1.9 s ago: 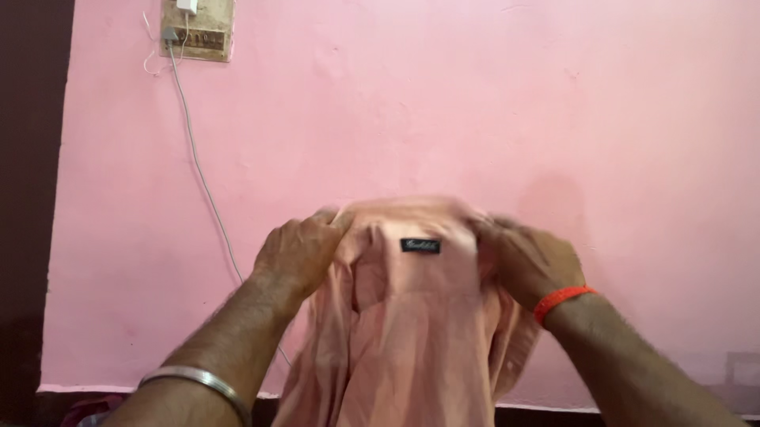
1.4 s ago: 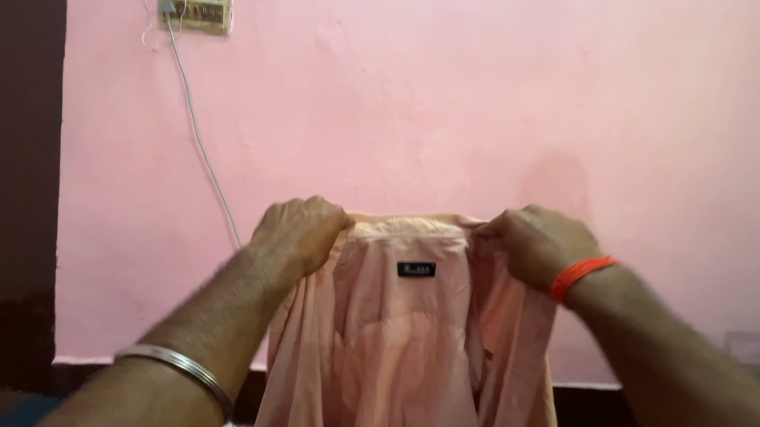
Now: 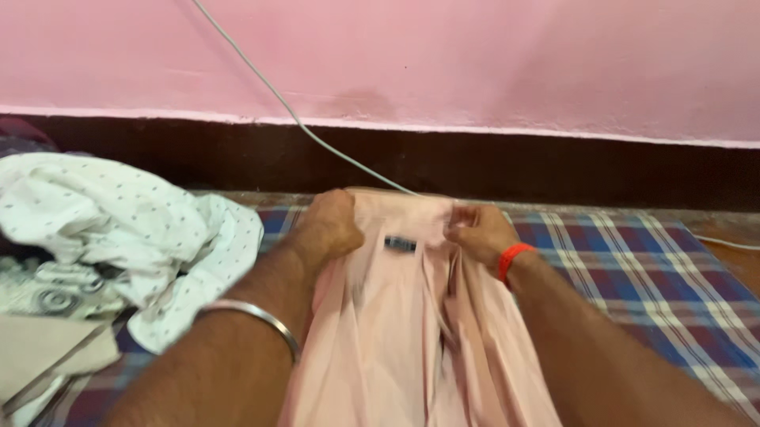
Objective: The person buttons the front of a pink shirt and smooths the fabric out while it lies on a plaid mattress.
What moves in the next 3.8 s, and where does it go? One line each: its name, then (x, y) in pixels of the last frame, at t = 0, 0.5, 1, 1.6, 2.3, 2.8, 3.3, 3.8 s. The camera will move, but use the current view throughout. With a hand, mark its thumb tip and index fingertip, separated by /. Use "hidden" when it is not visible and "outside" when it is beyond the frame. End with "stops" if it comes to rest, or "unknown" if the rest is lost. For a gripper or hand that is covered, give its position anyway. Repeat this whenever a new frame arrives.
pink button-up shirt: (410, 338) (395, 299) (399, 312) (392, 332) (393, 336) (396, 345) (398, 362) (396, 362)
left hand: (352, 238)/(351, 221) (399, 288)/(389, 239) (403, 289)/(382, 249) (396, 308)/(379, 270) (396, 359)/(375, 313) (405, 403)/(377, 346) outside/(375, 390) outside/(370, 422)
right hand: (447, 239)/(444, 233) (398, 272)/(410, 244) (405, 283)/(422, 254) (403, 304)/(419, 275) (405, 354)/(423, 316) (411, 397)/(430, 353) outside/(438, 397) outside

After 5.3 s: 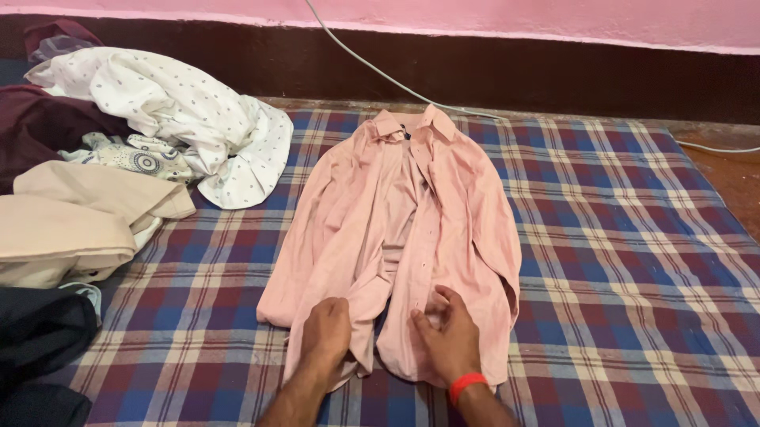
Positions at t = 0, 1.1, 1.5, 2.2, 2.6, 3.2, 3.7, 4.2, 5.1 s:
left hand: (340, 298)/(343, 303) (393, 353)/(398, 338) (330, 300)/(302, 290) (399, 318)/(378, 313) (387, 320)/(368, 308) (411, 335)/(398, 308) (390, 301)/(380, 303) (403, 314)/(397, 314) (412, 323)/(407, 333)
right hand: (415, 315)/(434, 293) (440, 310)/(450, 291) (435, 314)/(442, 298) (435, 310)/(440, 300) (442, 305)/(449, 298) (427, 306)/(419, 307) (408, 331)/(411, 330) (420, 317)/(419, 321) (423, 326)/(420, 330)

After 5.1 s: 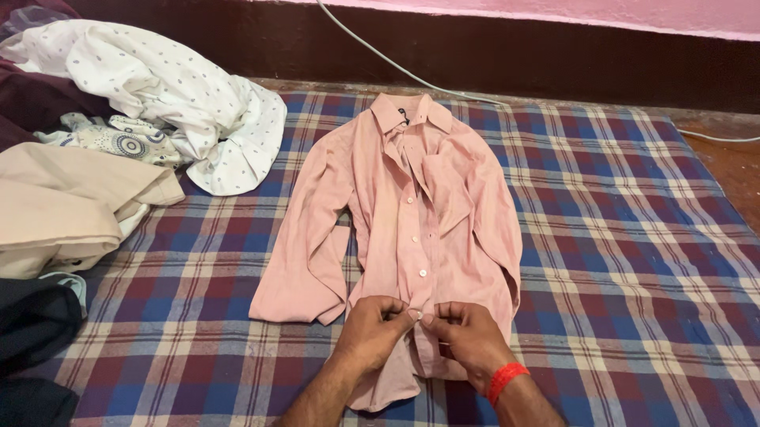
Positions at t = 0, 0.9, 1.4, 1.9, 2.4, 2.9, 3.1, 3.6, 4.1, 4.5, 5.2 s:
left hand: (414, 315)/(408, 325) (413, 303)/(409, 311) (415, 312)/(414, 318) (416, 314)/(417, 321) (418, 305)/(414, 318) (421, 328)/(408, 338) (428, 336)/(414, 343) (417, 292)/(405, 289) (418, 314)/(406, 311) (424, 333)/(410, 328) (419, 332)/(404, 321)
right hand: (425, 317)/(421, 322) (438, 307)/(432, 312) (427, 318)/(428, 316) (418, 318)/(420, 322) (427, 311)/(424, 318) (435, 304)/(433, 312) (427, 290)/(431, 288) (422, 297)/(426, 289) (422, 318)/(433, 323) stops

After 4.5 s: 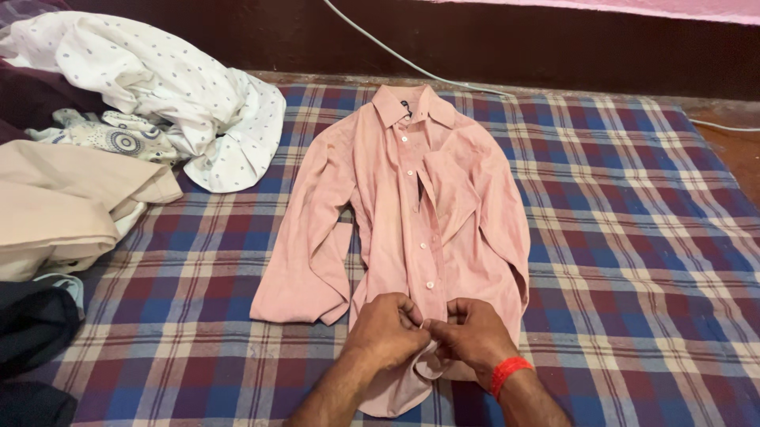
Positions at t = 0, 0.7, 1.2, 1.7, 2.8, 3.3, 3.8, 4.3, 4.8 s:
left hand: (426, 332)/(412, 327) (421, 331)/(405, 319) (422, 312)/(403, 304) (425, 280)/(420, 282) (420, 269)/(416, 269) (415, 270)/(410, 268) (423, 280)/(420, 276) (416, 278)/(420, 283) (426, 286)/(416, 283)
right hand: (426, 320)/(434, 324) (426, 314)/(438, 325) (432, 295)/(436, 305) (436, 278)/(432, 282) (427, 276)/(434, 276) (438, 279)/(428, 282) (428, 282)/(431, 283) (426, 284)/(425, 283) (442, 263)/(437, 268)

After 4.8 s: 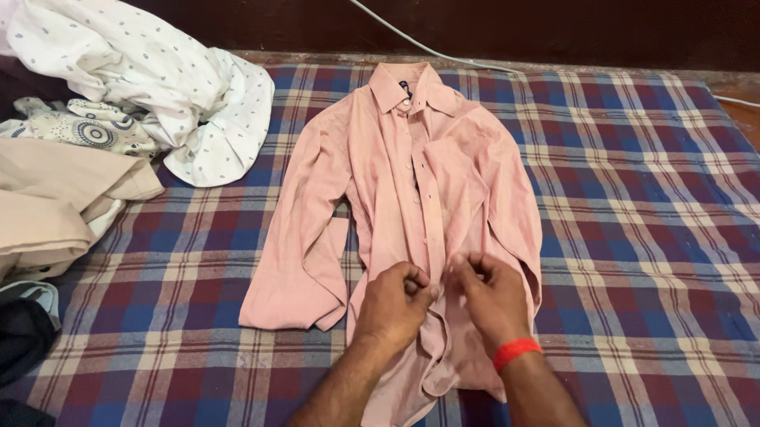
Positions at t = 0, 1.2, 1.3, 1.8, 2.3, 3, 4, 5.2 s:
left hand: (436, 291)/(424, 287) (430, 239)/(425, 239) (429, 239)/(425, 237) (430, 239)/(428, 241) (430, 236)/(430, 235) (437, 242)/(430, 240) (432, 249)/(409, 233) (408, 270)/(406, 269)
right hand: (453, 265)/(447, 270) (443, 247)/(440, 240) (444, 248)/(440, 242) (451, 251)/(447, 244) (465, 247)/(450, 245) (448, 247)/(447, 246) (451, 257)/(447, 260) (442, 274)/(441, 281)

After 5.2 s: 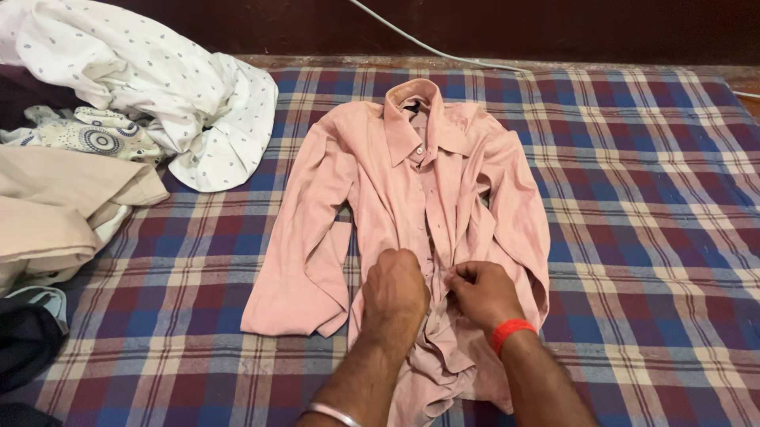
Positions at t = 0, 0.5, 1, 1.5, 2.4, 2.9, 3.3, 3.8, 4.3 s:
left hand: (414, 275)/(413, 273) (429, 251)/(427, 249) (434, 248)/(430, 245) (430, 251)/(412, 224) (433, 257)/(405, 241) (433, 307)/(416, 280) (434, 303)/(420, 299) (430, 278)/(429, 274) (436, 262)/(432, 255)
right hand: (448, 278)/(447, 285) (448, 257)/(442, 261) (448, 253)/(452, 244) (448, 254)/(445, 253) (442, 264)/(442, 265) (448, 263)/(449, 265) (440, 282)/(448, 274) (448, 280)/(451, 290) (447, 267)/(443, 271)

